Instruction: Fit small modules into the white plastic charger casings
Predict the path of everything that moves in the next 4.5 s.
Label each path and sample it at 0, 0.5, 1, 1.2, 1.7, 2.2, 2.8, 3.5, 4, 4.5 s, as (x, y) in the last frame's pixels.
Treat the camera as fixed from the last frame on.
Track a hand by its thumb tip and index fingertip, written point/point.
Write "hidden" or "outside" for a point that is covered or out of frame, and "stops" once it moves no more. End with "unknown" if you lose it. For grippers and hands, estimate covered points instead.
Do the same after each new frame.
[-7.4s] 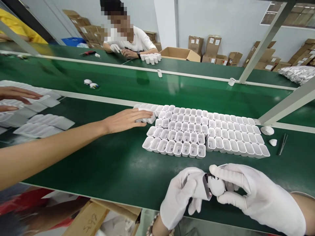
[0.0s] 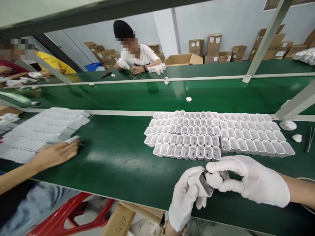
white charger casing: (202, 184) (203, 184) (203, 183) (204, 184) (204, 184) (203, 181) (208, 183) (201, 171) (210, 183) (219, 196)
small white-capped circuit module: (214, 179) (214, 178) (214, 179) (215, 179) (215, 180) (212, 177) (212, 181) (202, 172) (212, 183) (222, 196)
left hand: (195, 185)/(200, 182) (194, 183)/(200, 183) (193, 183)/(201, 183) (193, 184)/(201, 186) (196, 182)/(201, 179) (197, 179)/(200, 168) (198, 177)/(202, 167) (191, 165)/(208, 171) unknown
right hand: (217, 184)/(203, 174) (217, 185)/(205, 174) (217, 186)/(207, 173) (217, 186)/(208, 174) (214, 182)/(215, 184) (212, 183)/(223, 188) (210, 193)/(203, 179) (208, 176)/(197, 146) unknown

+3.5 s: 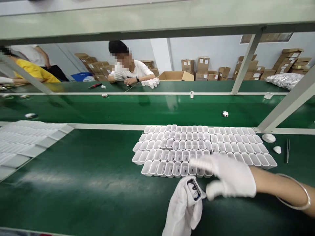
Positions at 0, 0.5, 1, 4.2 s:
white charger casing: (193, 191) (202, 205) (212, 220) (226, 228)
small white-capped circuit module: (194, 191) (204, 204) (215, 218) (227, 226)

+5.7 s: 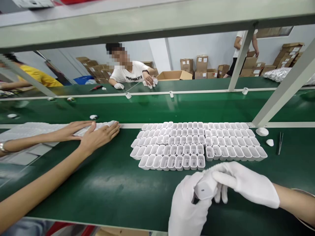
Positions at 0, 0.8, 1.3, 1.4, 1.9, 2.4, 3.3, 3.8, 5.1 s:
white charger casing: (205, 188) (204, 188) (194, 187) (204, 139) (212, 130) (221, 120) stops
white charger casing: (143, 161) (143, 161) (143, 161) (143, 161) (142, 162) (158, 187) (195, 196) (195, 198) (205, 196)
small white-capped circuit module: hidden hidden hidden (215, 187) (215, 187) (216, 191) (208, 195) (208, 196) hidden
left hand: (206, 188)/(203, 177) (220, 200)/(210, 172) (202, 191)/(196, 165) (166, 180)/(161, 161) (142, 169)/(142, 170) (161, 187)/(160, 189) (198, 202)/(196, 183) (200, 203)/(197, 184) (207, 200)/(206, 182)
right hand: (206, 180)/(207, 191) (204, 194)/(211, 199) (199, 180)/(200, 173) (203, 139)/(205, 135) (209, 114)/(210, 105) (221, 189)/(205, 187) (214, 204)/(205, 185) (213, 204)/(203, 187) (209, 204)/(202, 179)

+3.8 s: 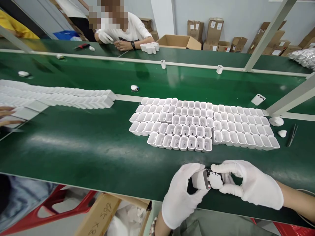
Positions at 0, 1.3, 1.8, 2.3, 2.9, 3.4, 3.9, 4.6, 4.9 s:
white charger casing: (200, 180) (218, 181) (215, 194) (222, 140) (226, 116) (231, 87) stops
white charger casing: (153, 139) (153, 139) (153, 139) (153, 139) (150, 142) (154, 147) (144, 156) (189, 161) (188, 162)
small white-capped circuit module: (134, 88) (134, 88) (134, 88) (134, 88) (134, 88) (149, 79) (165, 66) (192, 159) (194, 160)
left hand: (203, 184)/(203, 167) (211, 182)/(213, 167) (212, 186)/(215, 176) (160, 154)/(160, 140) (148, 143)/(149, 137) (39, 119)/(73, 120) (154, 156)/(147, 144) (196, 165)/(185, 149) (194, 165)/(185, 151)
right hand: (220, 188)/(209, 171) (215, 187)/(212, 164) (214, 195)/(208, 187) (223, 136)/(219, 120) (197, 86)/(200, 85) (171, 91)/(171, 89) (183, 86)/(184, 87) (201, 163)/(191, 144) (205, 162)/(193, 147)

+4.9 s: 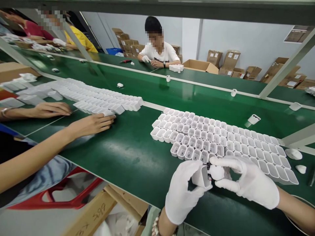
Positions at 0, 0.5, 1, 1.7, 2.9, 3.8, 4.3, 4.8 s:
white charger casing: (201, 176) (200, 177) (202, 178) (205, 179) (206, 193) (225, 129) hidden hidden
left hand: (205, 182)/(201, 164) (206, 182)/(200, 164) (207, 181)/(203, 167) (207, 183)/(205, 167) (206, 189)/(205, 170) (189, 171)/(185, 157) (170, 159)/(163, 151) (164, 148)/(164, 146)
right hand: (218, 179)/(208, 162) (218, 181)/(208, 162) (220, 181)/(210, 178) (220, 183)/(214, 186) (211, 194)/(212, 200) (220, 127)/(220, 117) (218, 113)/(220, 110) (225, 116)/(226, 113)

